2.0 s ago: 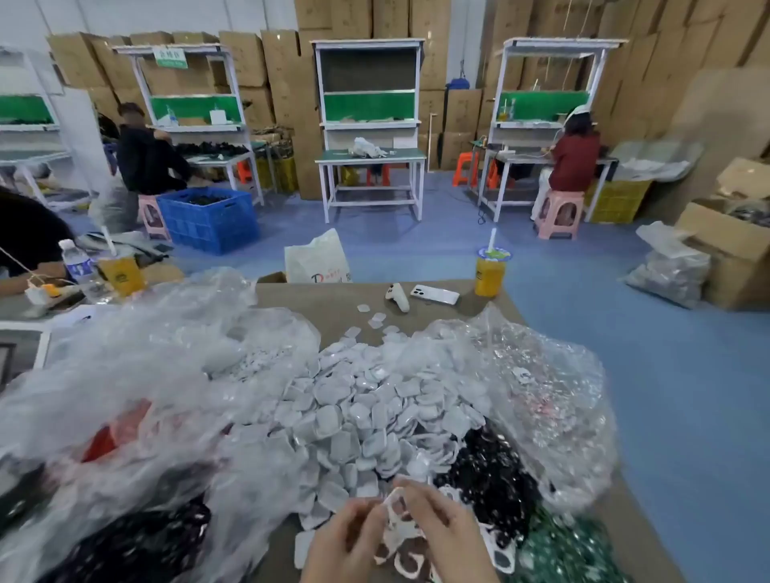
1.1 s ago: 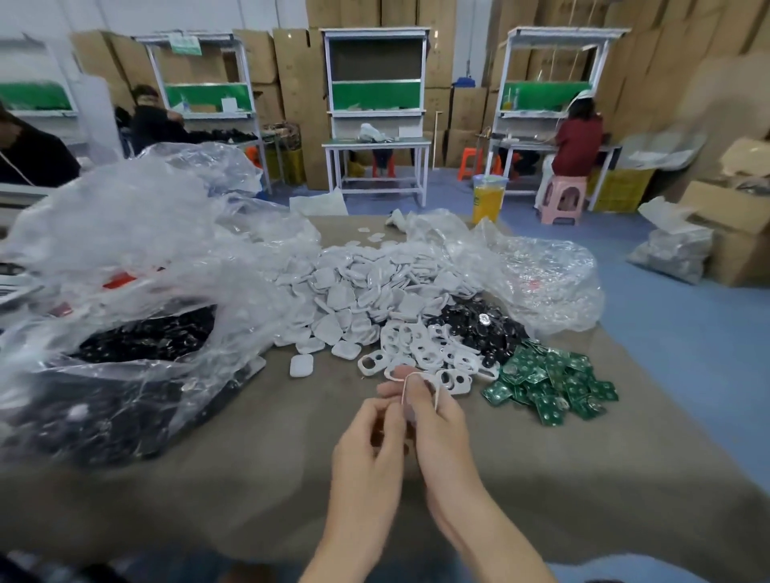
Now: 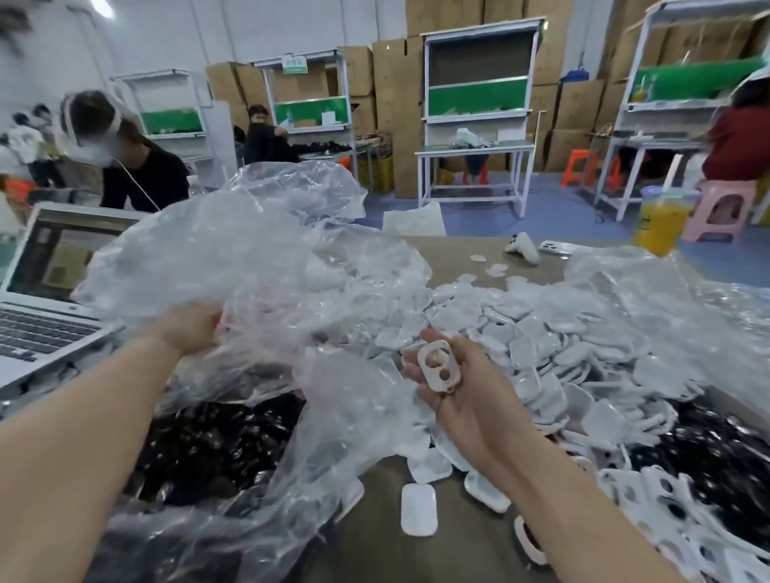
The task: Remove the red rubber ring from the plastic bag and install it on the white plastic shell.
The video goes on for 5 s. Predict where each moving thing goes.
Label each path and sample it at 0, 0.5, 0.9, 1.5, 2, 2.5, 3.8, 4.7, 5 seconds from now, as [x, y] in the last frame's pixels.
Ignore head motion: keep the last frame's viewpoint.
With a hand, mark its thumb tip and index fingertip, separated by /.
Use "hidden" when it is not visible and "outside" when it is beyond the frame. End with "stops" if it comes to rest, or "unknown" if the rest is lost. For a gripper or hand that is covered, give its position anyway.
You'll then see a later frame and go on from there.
white plastic shell with holes: [438, 365] [436, 379] [447, 384] [532, 455] [602, 501] [627, 496] [596, 482] [600, 502] [610, 492]
red rubber ring: hidden hidden hidden hidden [445, 419] [575, 465] [583, 475] [595, 484] [569, 477]
left hand: [220, 320]/[218, 321] [354, 310]/[346, 310] [291, 323]/[289, 321] [256, 323]/[254, 317] [435, 404]/[444, 390] [560, 473]/[583, 447] [567, 473]/[558, 493] [591, 481]/[586, 474] [565, 471]/[576, 471]
right hand: [442, 337]/[418, 335] [438, 351]/[416, 347] [445, 354]/[426, 347] [535, 419]/[503, 411] [603, 457]/[563, 453] [583, 475]/[589, 465] [594, 479]/[580, 441] [584, 503]/[552, 478] [605, 474]/[576, 471]

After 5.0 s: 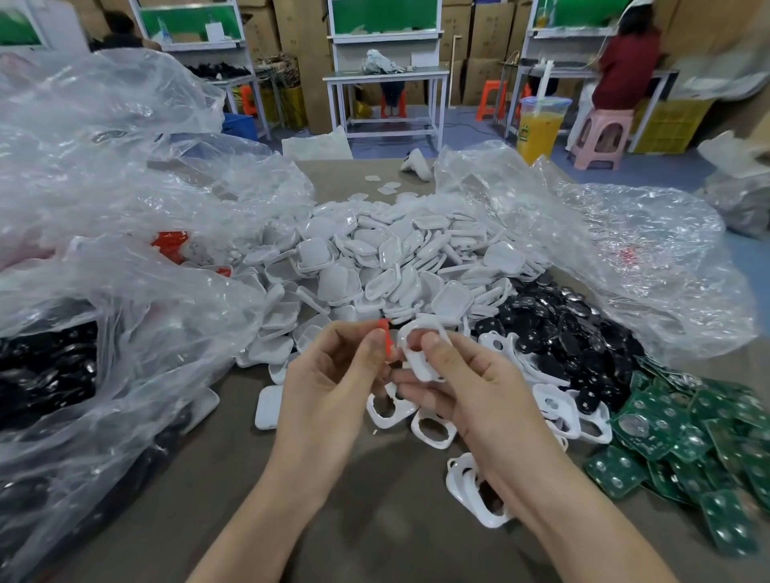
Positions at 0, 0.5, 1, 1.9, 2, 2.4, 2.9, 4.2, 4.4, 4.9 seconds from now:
white plastic shell with holes: [425, 349] [427, 341] [430, 342] [436, 356] [438, 356] [439, 349] [437, 350] [435, 365] [434, 367] [433, 372]
red rubber ring: [386, 340] [389, 342] [385, 344] [405, 356] [416, 358] [406, 343] [407, 358] [415, 363] [420, 368] [411, 372]
left hand: [382, 335]/[393, 334] [399, 340]/[405, 336] [402, 352]/[406, 335] [407, 366]/[425, 338] [394, 370]/[427, 341] [404, 348]/[406, 363] [398, 353]/[412, 373] [422, 383]/[414, 383] [413, 387]/[413, 385] [403, 393]/[410, 389]
right hand: [419, 331]/[399, 337] [417, 339]/[401, 335] [415, 344]/[398, 333] [413, 358]/[409, 388] [410, 359]/[414, 393] [409, 348]/[409, 351] [412, 349]/[412, 360] [431, 336]/[399, 350] [430, 333]/[399, 361] [426, 347]/[407, 379]

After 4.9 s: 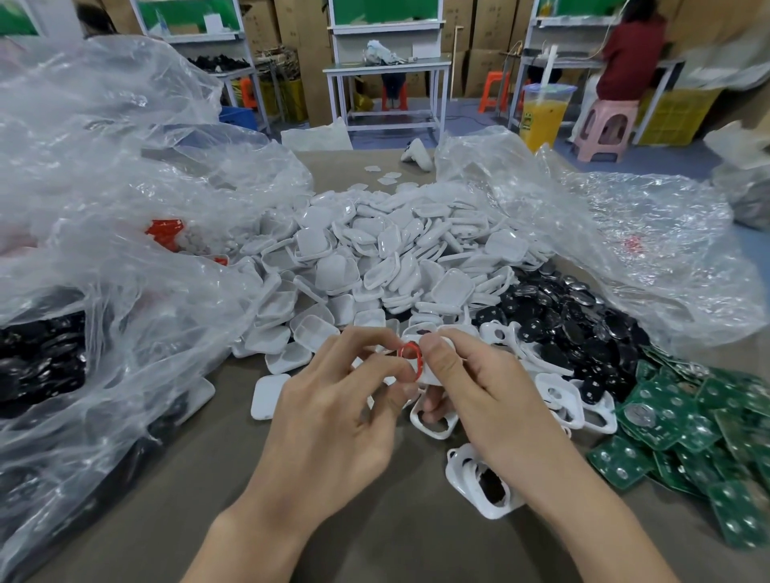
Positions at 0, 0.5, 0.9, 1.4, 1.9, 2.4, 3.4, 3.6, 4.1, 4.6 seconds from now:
white plastic shell with holes: [433, 359] [425, 362] [426, 361] [423, 365] [420, 376] [423, 375] [420, 354] [414, 356] [410, 370] [408, 361]
red rubber ring: [410, 359] [403, 356] [406, 356] [402, 360] [405, 365] [403, 366] [409, 344] [404, 345] [409, 365] [405, 351]
left hand: [402, 381]/[409, 377] [387, 379]/[401, 374] [390, 374]/[398, 375] [385, 380]/[395, 382] [399, 379]/[394, 386] [397, 382]/[399, 387] [413, 358]/[411, 338] [411, 355]/[415, 346] [426, 373]/[414, 382] [402, 363]/[411, 362]
right hand: [426, 334]/[406, 367] [410, 355]/[397, 364] [414, 353]/[395, 367] [413, 359]/[394, 371] [421, 347]/[392, 372] [416, 347]/[395, 378] [415, 335]/[396, 350] [419, 343]/[392, 351] [419, 353]/[398, 342] [414, 349]/[396, 356]

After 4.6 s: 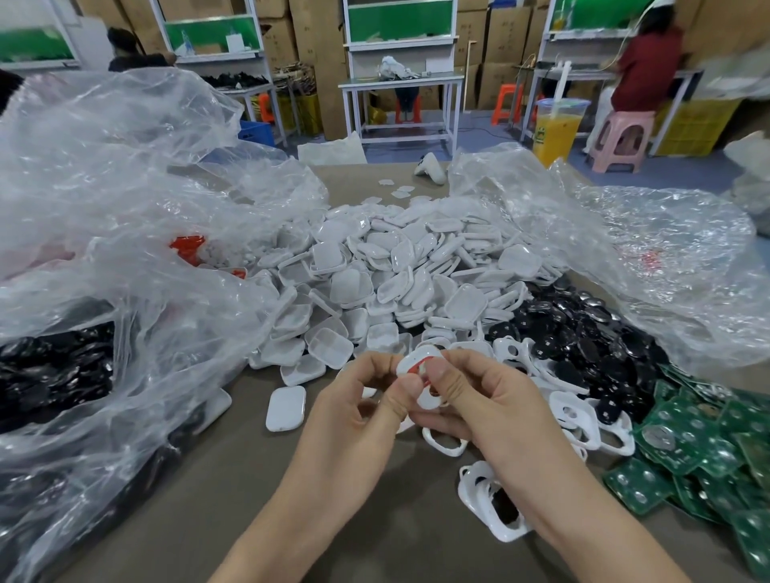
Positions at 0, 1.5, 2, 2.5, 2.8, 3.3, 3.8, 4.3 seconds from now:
white plastic shell with holes: [422, 376] [421, 381] [489, 340] [598, 336] [591, 326] [510, 331] [492, 331] [486, 333]
red rubber ring: [420, 365] hidden [488, 329] [496, 325] [500, 323] [507, 321] [488, 320] [482, 323]
black oval component: hidden hidden hidden hidden [505, 321] [441, 324] [442, 335] [451, 335]
left hand: [417, 378]/[426, 377] [411, 368]/[432, 373] [446, 322]/[478, 324] [527, 336]/[526, 319] [519, 319]/[528, 312] [443, 332]/[451, 302] [435, 343]/[460, 326] [443, 344]/[452, 321]
right hand: [429, 364]/[411, 370] [428, 356]/[414, 363] [507, 318]/[477, 325] [601, 312]/[593, 294] [584, 303]/[565, 301] [498, 326]/[487, 300] [477, 336]/[487, 282] [474, 339]/[483, 295]

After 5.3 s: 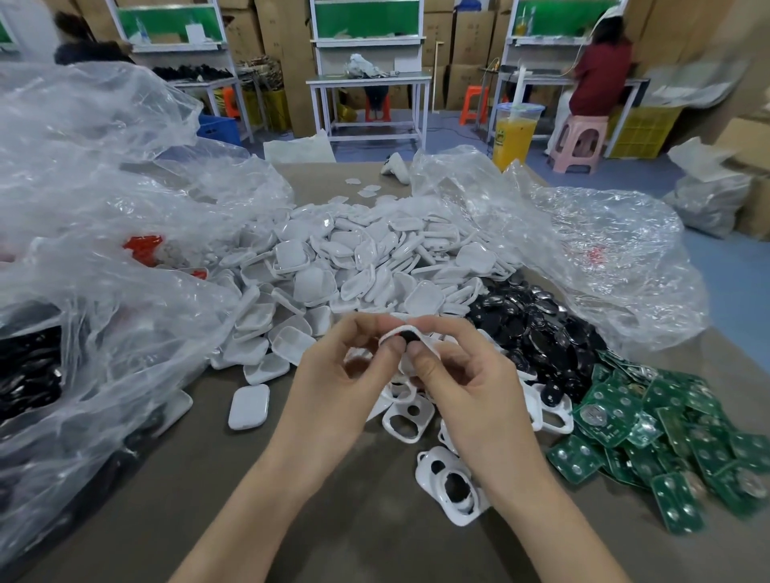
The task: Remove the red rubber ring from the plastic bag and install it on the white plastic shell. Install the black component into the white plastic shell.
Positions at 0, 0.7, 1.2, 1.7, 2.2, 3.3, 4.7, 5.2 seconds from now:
white plastic shell with holes: [408, 346] [422, 357] [426, 352] [665, 323] [580, 316] [90, 251] [377, 202] [394, 179]
black oval component: [408, 338] [407, 354] [550, 334] [680, 316] [591, 309] [87, 237] [379, 191] [397, 168]
left hand: [401, 338]/[409, 333] [388, 353]/[371, 372] [399, 346]/[401, 337] [515, 329]/[515, 309] [496, 414]/[492, 401] [66, 301]/[63, 327] unknown
right hand: [411, 347]/[404, 329] [419, 374]/[409, 387] [417, 360]/[416, 346] [673, 307]/[707, 308] [588, 303]/[606, 299] [76, 238]/[65, 233] [375, 189]/[370, 188] [390, 161]/[388, 161]

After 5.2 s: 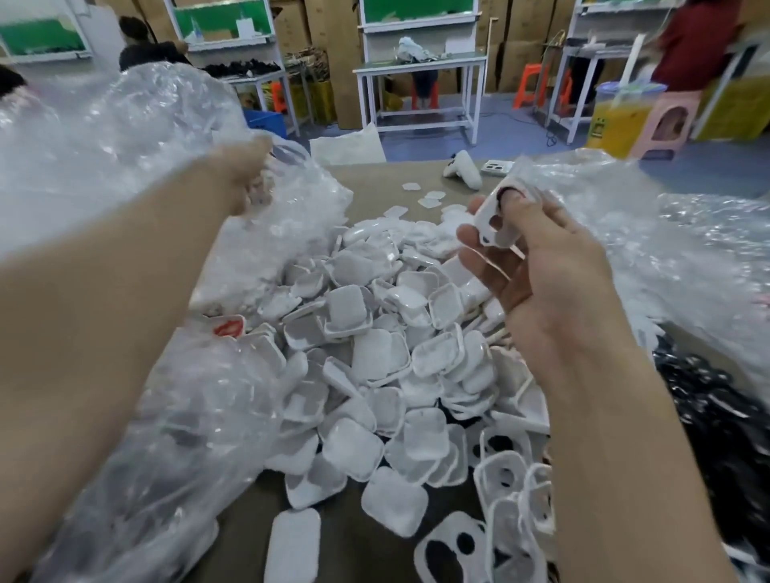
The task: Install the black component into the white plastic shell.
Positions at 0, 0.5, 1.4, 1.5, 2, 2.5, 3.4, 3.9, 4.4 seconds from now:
white plastic shell with holes: [505, 214] [582, 338] [633, 569] [629, 569] [653, 539] [663, 439] [635, 458] [622, 472] [605, 481]
black oval component: [511, 198] [590, 317] [639, 544] [632, 544] [662, 517] [677, 421] [645, 439] [623, 449] [618, 464]
handful of small white buttons: [257, 190] [334, 439] hidden hidden hidden outside stops
small white round button: hidden hidden hidden hidden hidden [566, 454] [594, 476] hidden hidden
left hand: [276, 151]/[284, 165] [337, 302]/[352, 336] [418, 503]/[430, 468] [420, 535]/[435, 495] [402, 510]/[418, 461] [553, 454]/[584, 438] [596, 470]/[599, 471] [598, 472]/[602, 494] [591, 472]/[626, 475]
right hand: [504, 190]/[495, 186] [578, 309]/[569, 299] [617, 526]/[627, 523] [612, 527]/[625, 523] [644, 506]/[653, 500] [668, 420]/[662, 408] [633, 429]/[652, 439] [624, 454]/[625, 447] [616, 464]/[629, 465]

